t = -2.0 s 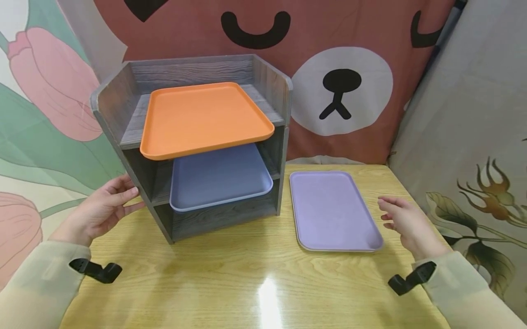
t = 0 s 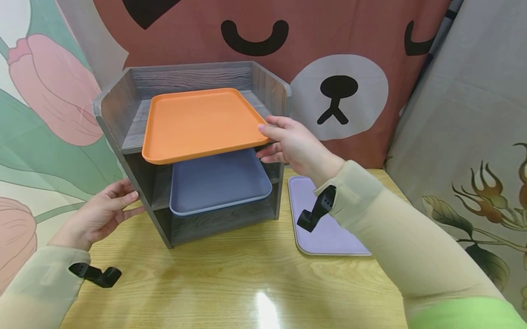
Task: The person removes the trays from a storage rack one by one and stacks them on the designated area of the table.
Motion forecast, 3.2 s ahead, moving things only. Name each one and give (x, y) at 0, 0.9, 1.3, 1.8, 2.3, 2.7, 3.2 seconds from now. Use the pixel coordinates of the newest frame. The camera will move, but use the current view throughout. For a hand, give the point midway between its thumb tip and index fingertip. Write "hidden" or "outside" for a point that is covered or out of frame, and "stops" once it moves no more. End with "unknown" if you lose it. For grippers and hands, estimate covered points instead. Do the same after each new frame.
orange plastic tray: (203, 122) (204, 123) (207, 125) (213, 127) (216, 127) (216, 133) (221, 134)
right hand: (264, 121) (264, 124) (267, 126) (277, 129) (279, 131) (284, 134) (299, 134)

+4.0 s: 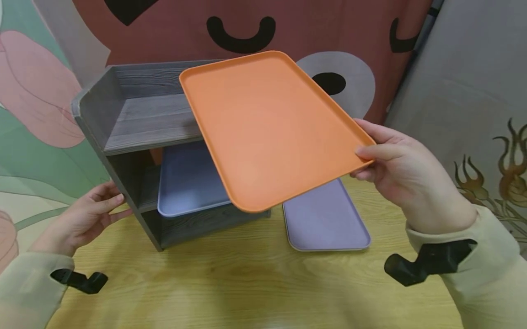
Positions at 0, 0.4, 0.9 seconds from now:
orange plastic tray: (268, 123) (296, 118) (340, 113)
right hand: (352, 131) (382, 136) (416, 144)

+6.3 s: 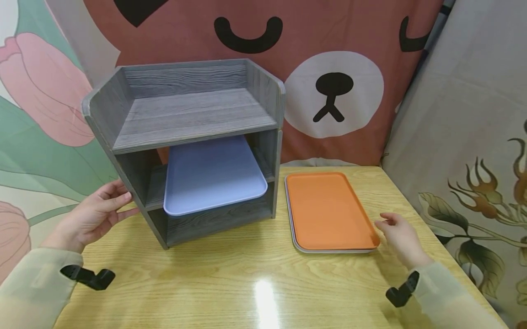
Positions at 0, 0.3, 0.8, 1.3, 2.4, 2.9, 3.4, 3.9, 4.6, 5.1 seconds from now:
right hand: (381, 217) (373, 200) (356, 178) (331, 171) (280, 177) (267, 180) (262, 182) (261, 178) (265, 175) (272, 178)

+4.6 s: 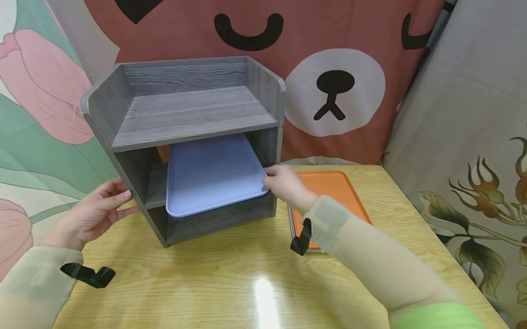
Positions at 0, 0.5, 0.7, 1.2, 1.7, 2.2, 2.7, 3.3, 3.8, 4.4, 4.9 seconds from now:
light blue plastic tray: (215, 171) (221, 173) (222, 175) (224, 176) (225, 176) (227, 178) (231, 188) (238, 202) (251, 215) (269, 225) (284, 233)
right hand: (265, 174) (272, 176) (273, 178) (274, 181) (275, 181) (277, 183) (286, 192) (300, 205) (316, 209) (334, 201) (348, 195)

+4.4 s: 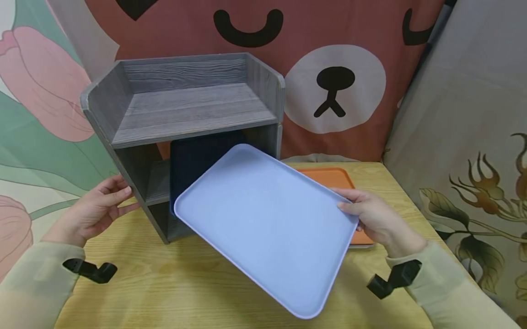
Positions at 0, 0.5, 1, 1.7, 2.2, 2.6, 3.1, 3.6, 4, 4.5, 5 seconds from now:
light blue plastic tray: (268, 222) (284, 230) (298, 221) (320, 216) (335, 203) (344, 198) (356, 189) (363, 188) (365, 188) (362, 191) (356, 192)
right hand: (334, 198) (348, 192) (365, 192) (393, 194) (410, 192) (419, 191) (428, 191) (433, 196) (431, 200) (423, 205) (418, 212)

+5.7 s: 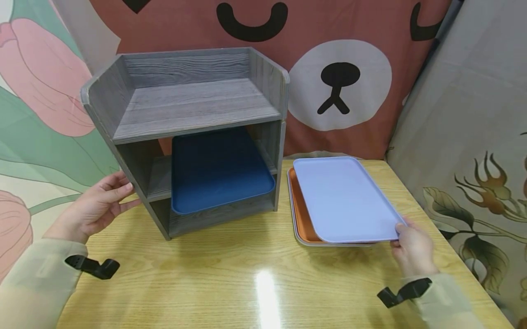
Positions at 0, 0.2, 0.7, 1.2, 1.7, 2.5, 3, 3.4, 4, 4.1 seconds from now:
light blue plastic tray: (344, 197) (343, 198) (336, 200) stops
right hand: (404, 222) (401, 222) (392, 223) (388, 222) (385, 222) (385, 222) (386, 223) (384, 224) (384, 220) (384, 218)

